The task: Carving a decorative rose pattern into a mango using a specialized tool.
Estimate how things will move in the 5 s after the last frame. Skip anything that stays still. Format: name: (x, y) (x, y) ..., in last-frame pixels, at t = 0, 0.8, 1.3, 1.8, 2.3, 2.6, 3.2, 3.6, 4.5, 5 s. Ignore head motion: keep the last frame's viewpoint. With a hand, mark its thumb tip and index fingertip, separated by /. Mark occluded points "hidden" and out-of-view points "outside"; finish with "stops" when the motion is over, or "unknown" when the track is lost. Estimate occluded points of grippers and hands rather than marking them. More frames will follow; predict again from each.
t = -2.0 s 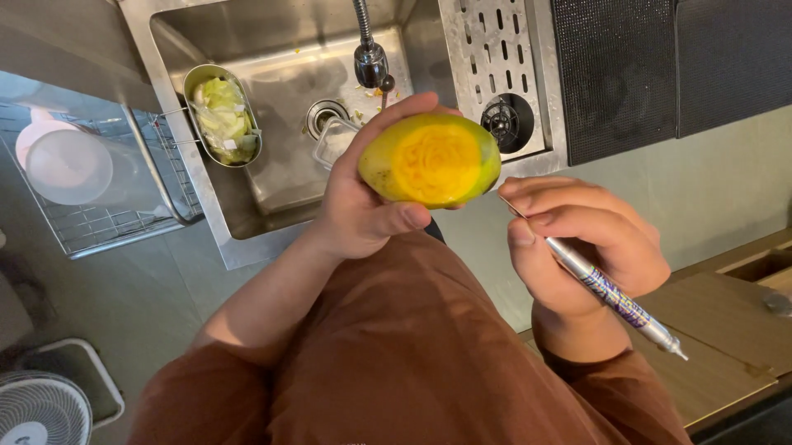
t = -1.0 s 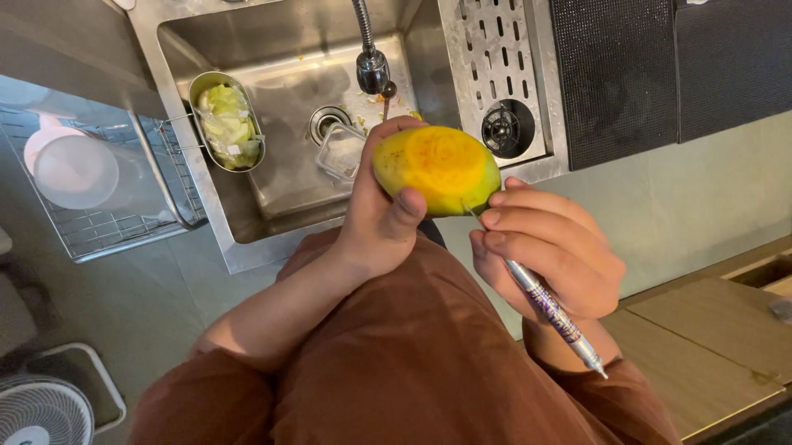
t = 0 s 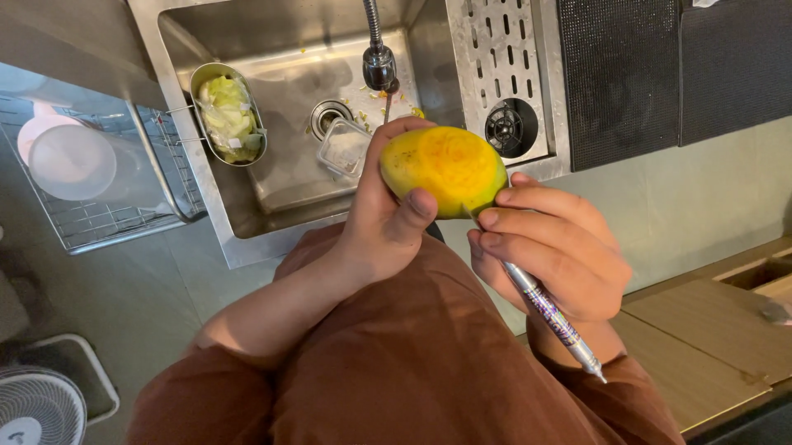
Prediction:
yellow-green mango: (444, 172) (441, 173) (442, 177) (444, 182) (445, 188) (445, 192) (450, 202) (454, 211) (445, 182) (444, 184)
silver and purple carving knife: (537, 297) (530, 293) (536, 298) (551, 300) (571, 302) (581, 300) (594, 297) (608, 295) (586, 294) (591, 282)
left hand: (426, 205)/(427, 126) (418, 197)/(425, 129) (418, 205)/(430, 131) (413, 215)/(434, 131) (411, 226)/(436, 142) (412, 232)/(442, 138) (408, 228)/(450, 156) (402, 224)/(459, 167) (403, 218)/(442, 113) (413, 231)/(439, 116)
right hand: (466, 221)/(488, 228) (462, 226)/(481, 229) (468, 234)/(480, 231) (475, 244)/(493, 239) (486, 259)/(510, 245) (489, 255)/(512, 246) (490, 262)/(512, 254) (498, 266)/(518, 258) (494, 261)/(519, 247) (492, 240)/(517, 232)

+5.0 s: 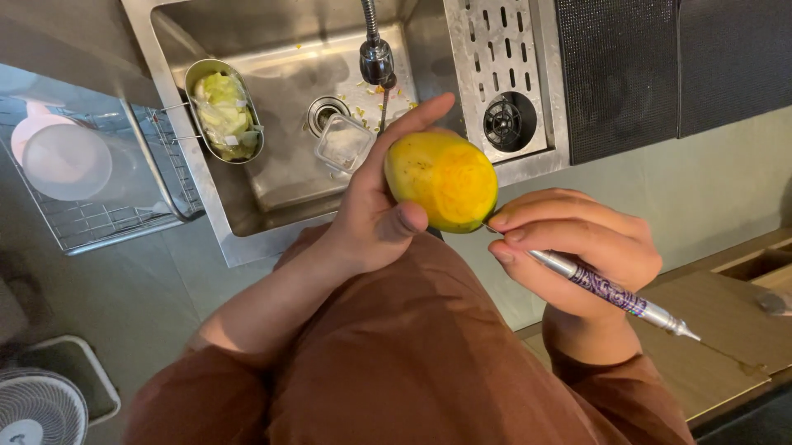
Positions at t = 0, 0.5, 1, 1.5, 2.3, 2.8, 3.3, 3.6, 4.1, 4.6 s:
yellow-green mango: (442, 180) (440, 178) (441, 180) (438, 172) stops
silver and purple carving knife: (592, 282) (593, 265) (598, 233) (582, 261) (559, 280) (543, 277) (533, 286) (532, 286) (527, 286) (524, 291)
left hand: (410, 230)/(436, 110) (414, 226)/(433, 108) (416, 222)/(435, 114) (416, 212)/(430, 107) (411, 187)/(430, 111) (409, 180)/(429, 113) (409, 197)/(422, 109) (409, 197)/(422, 109) (408, 201)/(419, 103) (411, 201)/(424, 111)
right hand: (491, 238)/(517, 230) (489, 230)/(514, 225) (500, 231)/(520, 220) (486, 223)/(509, 217) (475, 234)/(502, 230) (466, 216)/(491, 217) (456, 226)/(480, 224) (457, 224)/(480, 225) (459, 219)/(478, 220) (459, 231)/(476, 221)

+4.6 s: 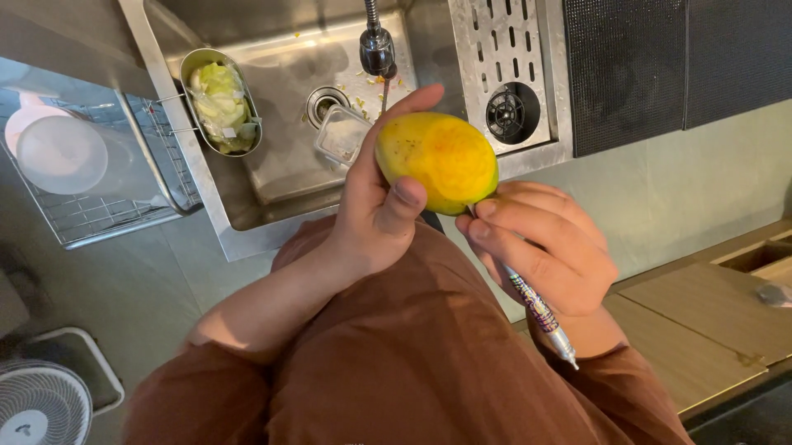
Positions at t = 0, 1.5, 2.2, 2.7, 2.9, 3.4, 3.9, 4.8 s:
yellow-green mango: (437, 162) (443, 170) (438, 169) (437, 172) (437, 173) (444, 179) (447, 181) (419, 141)
silver and purple carving knife: (523, 289) (525, 289) (594, 269) (596, 257) (599, 244) (596, 245) (591, 253) (548, 246)
left hand: (409, 197)/(424, 104) (412, 194)/(428, 112) (418, 224)/(415, 88) (413, 221)/(417, 89) (408, 218)/(417, 92) (420, 197)/(430, 123) (419, 192)/(435, 125) (385, 133)/(394, 97)
right hand: (458, 227)/(476, 217) (473, 238)/(495, 245) (502, 243)/(528, 229) (492, 242)/(517, 226) (497, 239)/(519, 225) (500, 241)/(518, 224) (491, 247)/(509, 234) (516, 257)/(509, 241)

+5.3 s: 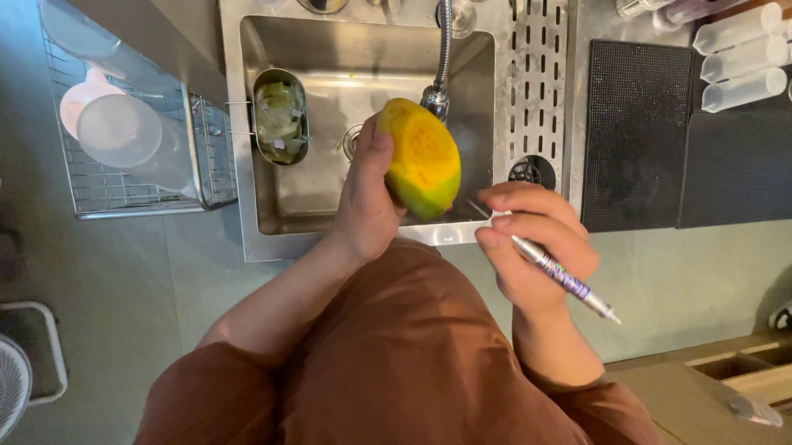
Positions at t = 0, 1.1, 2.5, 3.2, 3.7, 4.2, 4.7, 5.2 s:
yellow-green mango: (420, 157) (444, 160) (456, 178) (458, 175) (461, 186) (462, 189) (466, 189) (452, 165)
silver and purple carving knife: (546, 263) (527, 271) (559, 277) (561, 274) (571, 276) (577, 266) (588, 255) (604, 269)
left hand: (376, 135)/(406, 114) (400, 133)/(438, 111) (417, 129)/(482, 126) (418, 133)/(481, 123) (430, 144)/(494, 139) (434, 133)/(502, 141) (443, 149)/(503, 134) (419, 132)/(467, 99)
right hand: (478, 228)/(497, 221) (462, 234)/(480, 221) (473, 245)/(498, 241) (475, 244)/(503, 244) (479, 248)/(503, 247) (483, 255)/(507, 243) (495, 258)/(513, 240) (525, 239)/(544, 229)

